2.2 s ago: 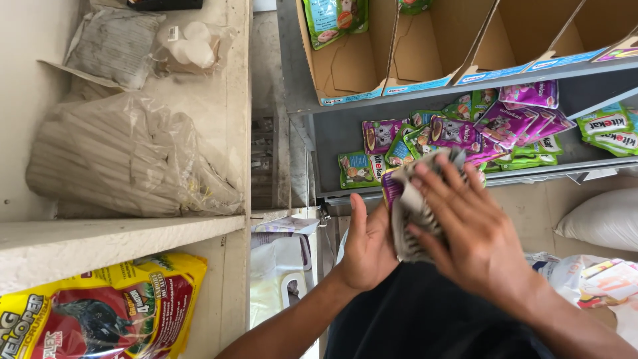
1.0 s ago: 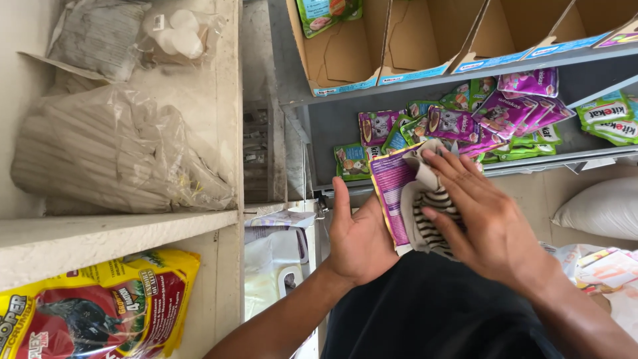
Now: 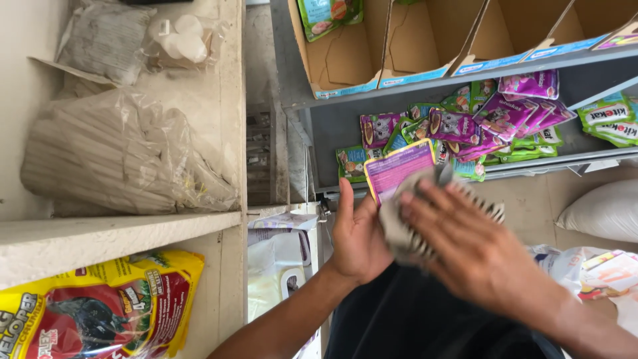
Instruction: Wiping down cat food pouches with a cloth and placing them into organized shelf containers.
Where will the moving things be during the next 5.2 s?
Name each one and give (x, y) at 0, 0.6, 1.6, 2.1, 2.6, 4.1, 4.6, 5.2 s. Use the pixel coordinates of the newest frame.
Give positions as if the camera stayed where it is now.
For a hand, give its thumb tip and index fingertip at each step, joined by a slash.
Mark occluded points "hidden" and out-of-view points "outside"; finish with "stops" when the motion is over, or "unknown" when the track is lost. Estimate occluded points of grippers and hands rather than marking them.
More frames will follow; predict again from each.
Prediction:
purple Whiskas cat food pouch: (404, 177) (403, 181) (416, 175) (403, 177) (404, 180) (402, 179) (390, 182) (402, 178)
grey and black striped cloth: (427, 219) (427, 227) (413, 226) (418, 226) (427, 224) (418, 219) (425, 225) (413, 223)
left hand: (342, 182)/(411, 173) (345, 184)/(415, 178) (353, 186)/(420, 184) (343, 184)/(412, 174) (343, 183)/(416, 174) (333, 182)/(416, 173) (325, 184)/(406, 174) (337, 187)/(410, 179)
right hand: (418, 255)/(405, 206) (416, 259)/(412, 207) (413, 262)/(396, 215) (407, 262)/(404, 212) (418, 260)/(413, 208) (415, 257)/(409, 205) (412, 265)/(404, 216) (405, 260)/(397, 209)

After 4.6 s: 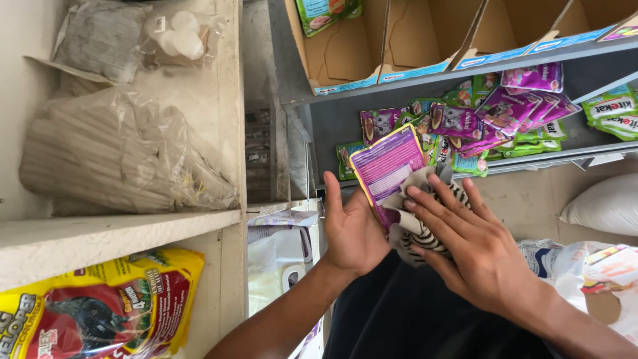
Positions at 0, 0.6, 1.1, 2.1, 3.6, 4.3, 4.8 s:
purple Whiskas cat food pouch: (393, 174) (404, 170) (408, 171) (520, 200) (596, 141) (636, 149) outside
grey and black striped cloth: (429, 217) (416, 216) (419, 233) (579, 267) (589, 171) (613, 151) outside
left hand: (325, 176)/(409, 165) (338, 179)/(413, 170) (359, 180)/(404, 160) (484, 206)/(526, 182) (506, 157)/(567, 160) (502, 140)/(573, 151) outside
right hand: (415, 258)/(407, 208) (408, 252)/(400, 201) (409, 268)/(405, 222) (553, 302)/(573, 254) (566, 205)/(587, 154) (561, 186)/(627, 122) outside

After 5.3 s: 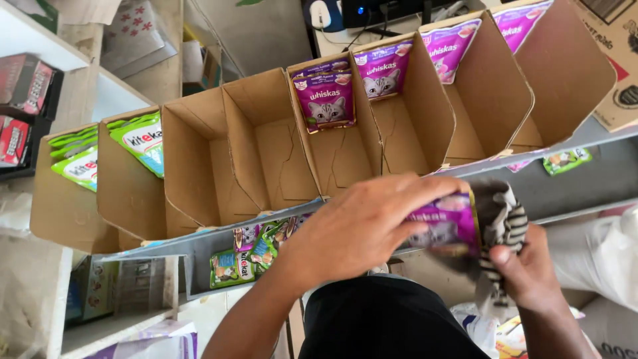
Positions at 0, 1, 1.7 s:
purple Whiskas cat food pouch: (441, 223) (401, 40) (381, 67)
grey and black striped cloth: (501, 239) (429, 192) (427, 191)
left hand: (421, 225)/(458, 180) (383, 24)/(374, 30) (355, 40)/(364, 29)
right hand: (488, 249)/(481, 243) (418, 208)/(424, 162) (417, 206)/(425, 162)

